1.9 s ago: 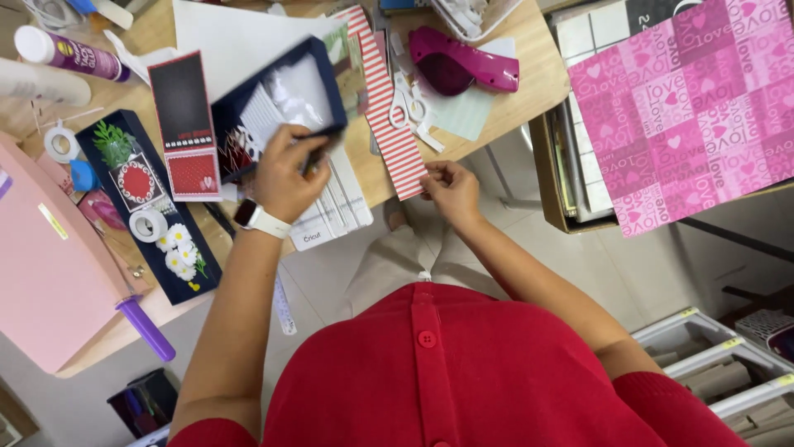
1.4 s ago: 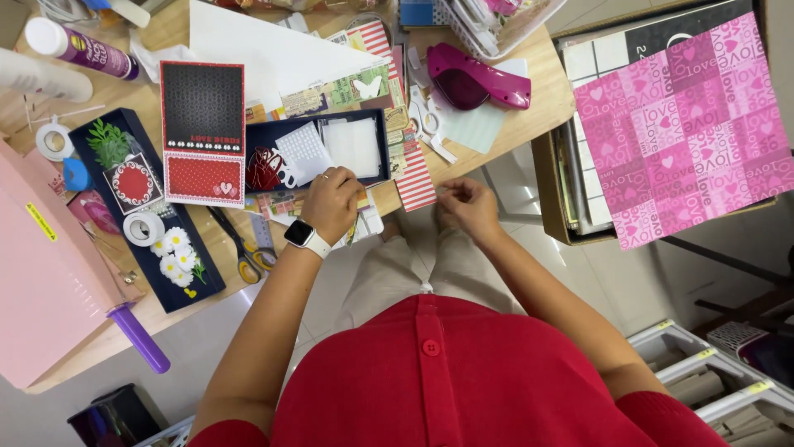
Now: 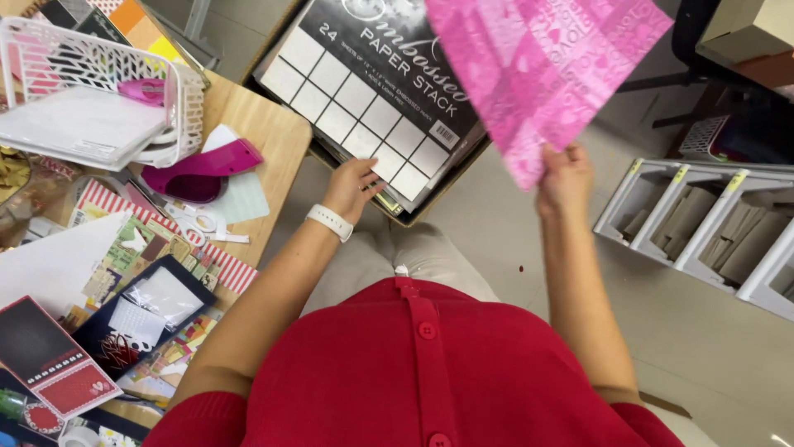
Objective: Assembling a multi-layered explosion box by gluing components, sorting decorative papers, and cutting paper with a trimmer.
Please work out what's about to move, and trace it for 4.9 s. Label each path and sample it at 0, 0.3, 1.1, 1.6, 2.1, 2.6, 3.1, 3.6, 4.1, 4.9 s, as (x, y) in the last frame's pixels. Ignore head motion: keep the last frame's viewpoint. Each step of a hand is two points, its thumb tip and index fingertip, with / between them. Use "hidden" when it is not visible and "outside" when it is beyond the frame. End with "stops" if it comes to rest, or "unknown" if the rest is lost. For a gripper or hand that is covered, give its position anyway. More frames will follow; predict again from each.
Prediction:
pink love-patterned paper sheet: (546, 56) (440, 71) (380, 59) (391, 50) (404, 38) (417, 48) (430, 81) (358, 182) stops
embossed paper stack pad: (378, 87) (351, 113) (327, 78) (332, 69) (336, 59) (345, 79) (342, 123) (318, 57) stops
clear plastic folder of decorative papers: hidden hidden (432, 111) (434, 113) (438, 101) (514, 141) (684, 247) (495, 117) (427, 99) (475, 117)
left hand: (375, 161)/(364, 159) (380, 115)/(362, 135) (327, 88)/(328, 84) (322, 85)/(320, 86) (325, 81)/(322, 81) (338, 89)/(339, 85) (362, 132)/(359, 117) (326, 142)/(299, 123) (448, 220)/(460, 192) (477, 151)/(458, 158)
right hand: (546, 141)/(553, 137) (467, 147)/(475, 139) (424, 166)/(463, 154) (432, 142)/(437, 141) (436, 118)/(443, 113) (537, 196)/(548, 178) (738, 350)/(741, 329) (546, 199)/(552, 187) (487, 177)/(495, 175) (536, 160)/(532, 163)

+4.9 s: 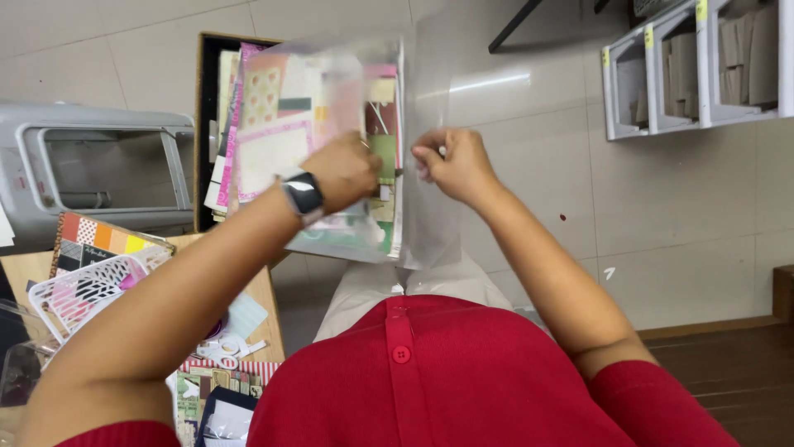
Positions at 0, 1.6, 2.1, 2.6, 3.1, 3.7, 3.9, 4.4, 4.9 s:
clear plastic folder of decorative papers: (341, 149) (188, 128) (164, 127) (204, 142) (206, 130) (205, 142) (195, 142) (171, 147) (161, 152)
left hand: (366, 171)/(356, 185) (195, 162)/(130, 89) (202, 179)/(169, 148) (243, 218)/(191, 139) (254, 201)/(233, 183) (240, 214)/(199, 207) (232, 212)/(182, 206) (89, 203)/(102, 178) (108, 206)/(128, 198)

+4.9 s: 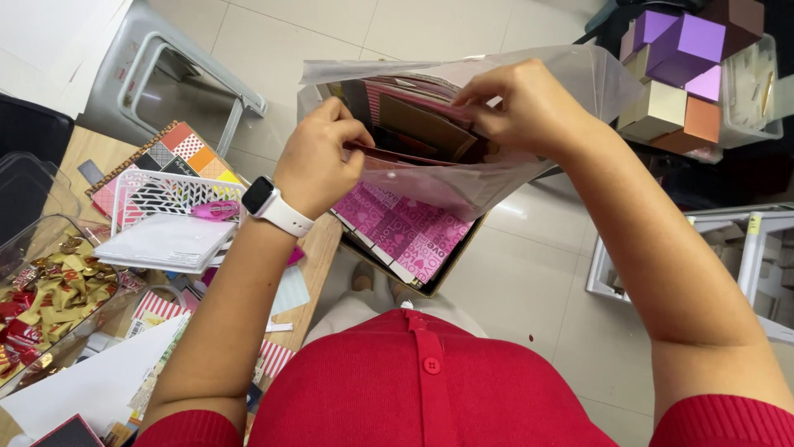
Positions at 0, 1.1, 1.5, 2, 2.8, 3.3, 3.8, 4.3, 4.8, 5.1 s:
clear plastic folder of decorative papers: (428, 134) (434, 135) (435, 131) (438, 126) (440, 131) (439, 132) (436, 135) (430, 156) (425, 149) (428, 140)
left hand: (354, 148)/(371, 150) (378, 176)/(415, 99) (375, 174)/(394, 144) (381, 173)/(394, 177) (398, 164)/(409, 162) (377, 177)/(415, 114) (380, 181)/(397, 120) (357, 210)/(364, 203) (370, 197)/(376, 179) (371, 177)/(375, 188)
right hand: (468, 113)/(454, 109) (476, 110)/(454, 105) (489, 109)/(456, 105) (493, 103)/(462, 104) (489, 105)/(463, 105) (489, 105)/(460, 107) (485, 114)/(459, 114) (473, 126)/(463, 131) (439, 163)/(422, 152) (434, 151)/(441, 139)

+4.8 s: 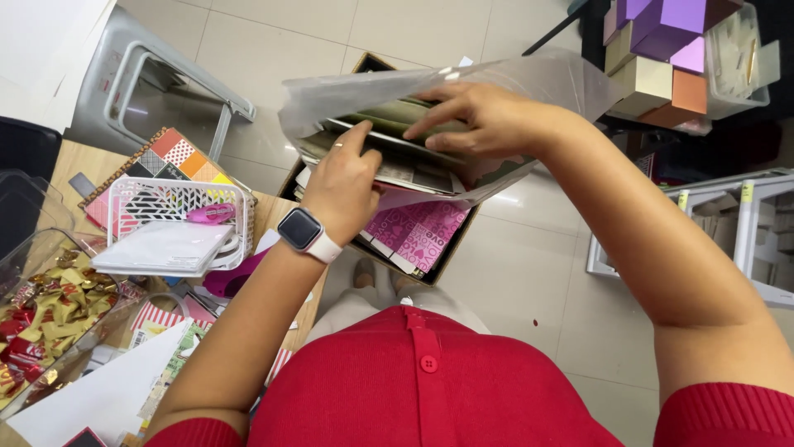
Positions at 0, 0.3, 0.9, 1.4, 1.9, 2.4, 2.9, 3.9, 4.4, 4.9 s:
clear plastic folder of decorative papers: (416, 134) (419, 125) (422, 117) (427, 118) (426, 118) (426, 128) (418, 136) stops
left hand: (364, 187)/(369, 169) (364, 167)/(368, 177) (371, 200)/(382, 203) (384, 168)/(394, 172) (388, 178)/(394, 170) (388, 198)/(384, 198) (386, 213)/(384, 211) (393, 214)/(387, 202) (398, 206)/(394, 189) (397, 205)/(391, 191)
right hand: (431, 146)/(413, 137) (425, 136)/(431, 124) (451, 64)/(471, 76) (442, 105)/(431, 112) (459, 98)/(440, 98) (455, 107)/(441, 111) (447, 111)/(442, 106) (443, 127)/(437, 109) (442, 138)/(433, 100) (436, 154)/(434, 130)

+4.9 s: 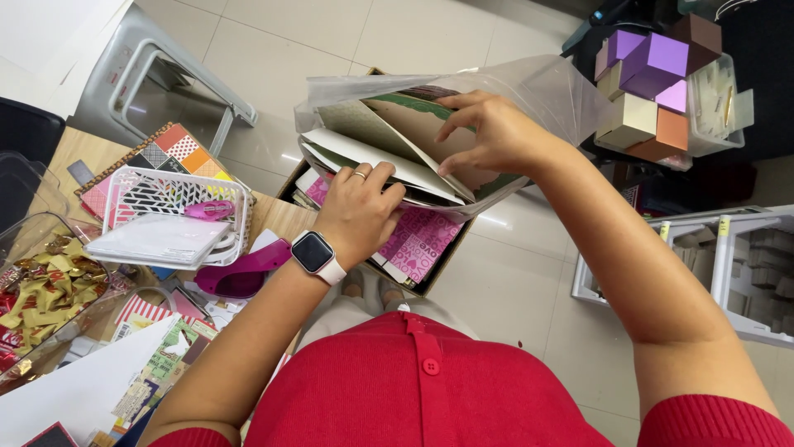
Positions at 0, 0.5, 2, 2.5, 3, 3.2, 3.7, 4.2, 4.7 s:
clear plastic folder of decorative papers: (422, 143) (421, 139) (384, 151) (383, 160) (414, 131) (430, 136) (435, 135) (431, 125) (429, 123)
left hand: (398, 212)/(393, 198) (394, 191)/(395, 193) (436, 132)/(442, 136) (428, 145)/(438, 143) (426, 166)/(433, 161) (406, 198)/(417, 180) (406, 196)/(414, 176) (407, 180)/(437, 113) (402, 182)/(433, 118)
right hand: (439, 165)/(439, 142) (443, 161)/(448, 156) unknown

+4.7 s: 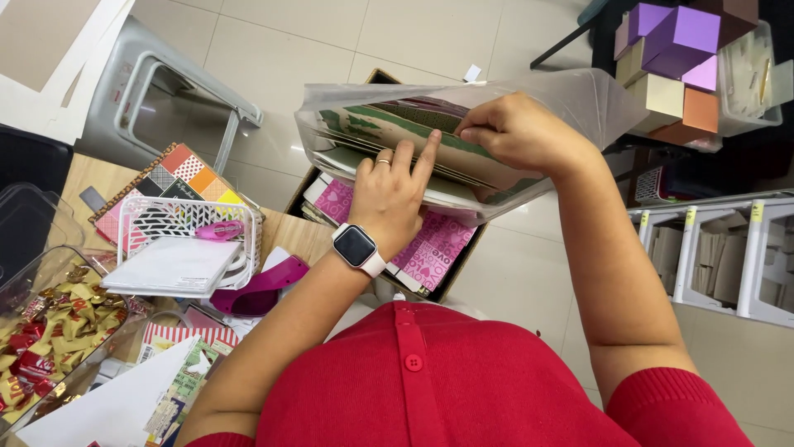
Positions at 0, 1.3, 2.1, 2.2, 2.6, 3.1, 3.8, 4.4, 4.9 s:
clear plastic folder of decorative papers: (428, 147) (432, 145) (418, 169) (418, 167) (432, 149) (433, 145) (432, 146) (430, 147) (438, 148)
left hand: (403, 206)/(431, 142) (413, 184)/(444, 162) (412, 209)/(426, 200) (414, 209)/(425, 202) (422, 186)/(431, 177) (420, 185)/(431, 177) (415, 191)/(428, 182) (418, 189)/(431, 179) (412, 199)/(423, 204)
right hand: (466, 132)/(462, 140) (466, 139)/(461, 139) (453, 169)/(451, 162) (462, 157)/(452, 153) (480, 138)/(448, 117) (478, 137)/(448, 122) (468, 140)/(461, 133) (463, 143)/(460, 132) (484, 120)/(472, 109)

